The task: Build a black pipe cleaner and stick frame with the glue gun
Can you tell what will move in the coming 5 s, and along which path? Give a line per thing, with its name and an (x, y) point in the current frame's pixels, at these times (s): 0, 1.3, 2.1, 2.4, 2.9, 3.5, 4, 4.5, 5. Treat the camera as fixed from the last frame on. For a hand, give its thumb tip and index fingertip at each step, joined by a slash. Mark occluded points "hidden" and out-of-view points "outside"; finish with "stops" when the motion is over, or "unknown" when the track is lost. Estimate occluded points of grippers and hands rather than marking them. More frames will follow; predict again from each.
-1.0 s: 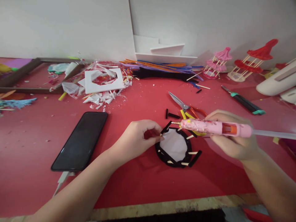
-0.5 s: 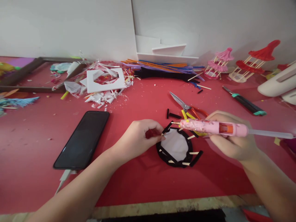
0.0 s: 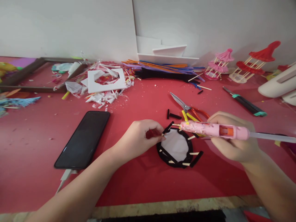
pink hot glue gun: (215, 130) (227, 119) (225, 116) (224, 115) hidden hidden (238, 126) stops
round black pipe cleaner and stick frame: (175, 146) (173, 147) (173, 147) (173, 149) (178, 156) (179, 153) (181, 155) stops
short black pipe cleaner piece: (168, 114) (168, 114) (168, 114) (168, 114) (168, 114) (165, 103) (175, 122) (173, 128) (177, 128)
left hand: (162, 138)/(162, 137) (161, 135)/(162, 135) (161, 136)/(162, 135) (162, 137)/(163, 137) (165, 144)/(163, 143) (166, 146)/(164, 143) (157, 128)/(160, 121) (166, 126)/(164, 129) (167, 126)/(166, 130)
right hand: (212, 132)/(214, 135) (221, 127)/(220, 131) unknown

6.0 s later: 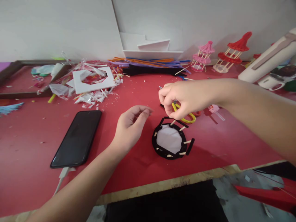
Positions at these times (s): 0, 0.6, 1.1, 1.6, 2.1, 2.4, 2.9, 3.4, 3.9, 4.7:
round black pipe cleaner and stick frame: (169, 139) (169, 139) (169, 139) (169, 139) (169, 139) (171, 139) (170, 139) (170, 139) (170, 139) (166, 134)
short black pipe cleaner piece: (169, 118) (168, 119) (168, 119) (169, 119) (170, 119) (169, 119) (168, 120) (168, 120) (168, 120) (161, 116)
left hand: (147, 111)/(152, 112) (146, 112)/(151, 113) (147, 112)/(151, 114) (149, 117)/(154, 115) (157, 143)/(160, 119) (159, 140)/(160, 122) (159, 137)/(158, 127) (159, 137)/(158, 127) (159, 136)/(157, 127) (150, 132)/(146, 125)
right hand: (174, 115)/(176, 119) (171, 116)/(175, 120) (171, 117)/(173, 120) (170, 115)/(173, 119) (178, 113)/(172, 113) (185, 122)/(171, 120) (181, 126)/(167, 123) (181, 127)/(166, 124) (182, 123)/(167, 117) (178, 121)/(174, 123)

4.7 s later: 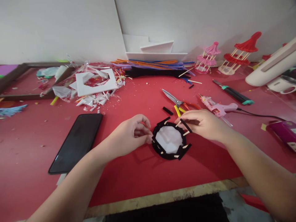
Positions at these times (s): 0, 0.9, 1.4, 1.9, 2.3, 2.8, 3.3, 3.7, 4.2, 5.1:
pink hot glue gun: (216, 107) (216, 107) (223, 98) (216, 111) (206, 131) (203, 130) (203, 129) (205, 130) (215, 124) (205, 129)
round black pipe cleaner and stick frame: (169, 140) (167, 148) (171, 149) (173, 149) (173, 149) (173, 150) (173, 149) (173, 149) (173, 141) (174, 142)
short black pipe cleaner piece: (164, 121) (159, 130) (161, 132) (162, 134) (162, 135) (162, 135) (162, 135) (162, 135) (160, 136) (161, 139)
left hand: (152, 137)/(148, 130) (158, 141)/(160, 129) (159, 147)/(161, 133) (161, 149)/(166, 131) (163, 149)/(165, 135) (162, 148)/(167, 134) (162, 149)/(166, 134) (162, 149)/(165, 134) (167, 158)/(161, 132) (166, 158)/(160, 137)
right hand: (182, 126)/(177, 128) (212, 98)/(208, 92) (226, 105)/(224, 97) unknown

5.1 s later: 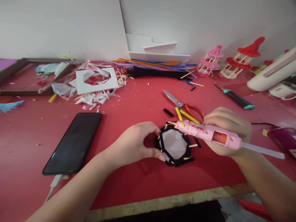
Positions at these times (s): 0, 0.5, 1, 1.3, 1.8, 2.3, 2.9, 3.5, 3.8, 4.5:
pink hot glue gun: (208, 133) (208, 133) (209, 134) (210, 134) (224, 110) (219, 109) stops
short black pipe cleaner piece: (162, 141) (162, 141) (162, 141) (162, 141) (162, 141) (160, 132) stops
short black pipe cleaner piece: (168, 113) (168, 113) (168, 113) (168, 113) (168, 113) (168, 113) (168, 113) (168, 113) (168, 113) (180, 107)
left hand: (166, 161)/(160, 139) (167, 161)/(160, 139) (167, 160)/(160, 139) (167, 160)/(160, 139) (166, 158)/(161, 139) (160, 144)/(167, 130) (145, 132)/(153, 113) (157, 127)/(151, 113) (159, 128)/(152, 114) (152, 118)/(148, 117)
right hand: (201, 129)/(206, 132) (202, 130)/(208, 134) (202, 130)/(208, 134) (202, 131)/(209, 136) (214, 112)/(217, 110) (223, 107)/(225, 105) (167, 112)/(168, 112) (171, 106)/(167, 107) (171, 103)/(168, 103) (182, 105)/(178, 105)

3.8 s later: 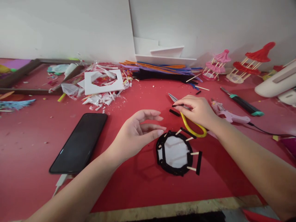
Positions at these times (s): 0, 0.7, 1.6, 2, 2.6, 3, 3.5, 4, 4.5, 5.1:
short black pipe cleaner piece: (174, 113) (187, 112) (180, 126) (178, 132) (179, 133) (175, 136) (175, 141) (177, 141) (176, 135) (173, 134)
left hand: (165, 132)/(158, 117) (158, 121)/(154, 119) (165, 133)/(168, 129) (166, 134)/(168, 134) (164, 134)/(167, 134) (167, 137)/(169, 136) (168, 139)/(171, 141) (167, 140)/(170, 142) (165, 136)/(166, 135) (168, 137)/(167, 140)
right hand: (177, 107)/(173, 106) (189, 109)/(184, 108) (188, 124)/(185, 117) (183, 130)/(181, 127) (182, 136)/(181, 136) (181, 137)/(180, 141) (177, 143)/(180, 144) (180, 146)/(186, 145) (184, 135)/(182, 136) (179, 133)/(179, 136)

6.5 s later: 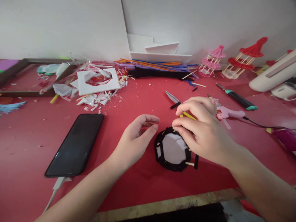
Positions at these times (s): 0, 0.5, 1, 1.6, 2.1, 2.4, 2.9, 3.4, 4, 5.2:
pink hot glue gun: (224, 112) (224, 112) (224, 112) (224, 112) (224, 112) (224, 112) (224, 112) (217, 111) (229, 87) (216, 128)
short black pipe cleaner piece: (163, 135) (163, 135) (163, 135) (163, 135) (163, 135) (163, 135) (163, 135) (163, 140) (162, 145) (164, 143)
short black pipe cleaner piece: (170, 129) (170, 129) (172, 128) (172, 128) (172, 128) (172, 128) (172, 128) (169, 130) (163, 132) (165, 131)
left hand: (158, 125)/(159, 122) (161, 126)/(161, 124) (159, 126)/(161, 126) (158, 127)/(161, 126) (158, 128)/(161, 126) (157, 127)/(161, 126) (158, 128)/(162, 127) (157, 142)/(166, 131) (158, 144)/(151, 138) (157, 140)/(162, 141)
right hand: (179, 124)/(178, 130) (177, 124)/(176, 130) (186, 118)/(181, 114) (181, 127)/(174, 129) (180, 131)/(170, 131) (190, 121)/(177, 118) (212, 93)/(208, 91) (227, 113)/(221, 106) (208, 101)/(213, 105) (205, 126)/(206, 125)

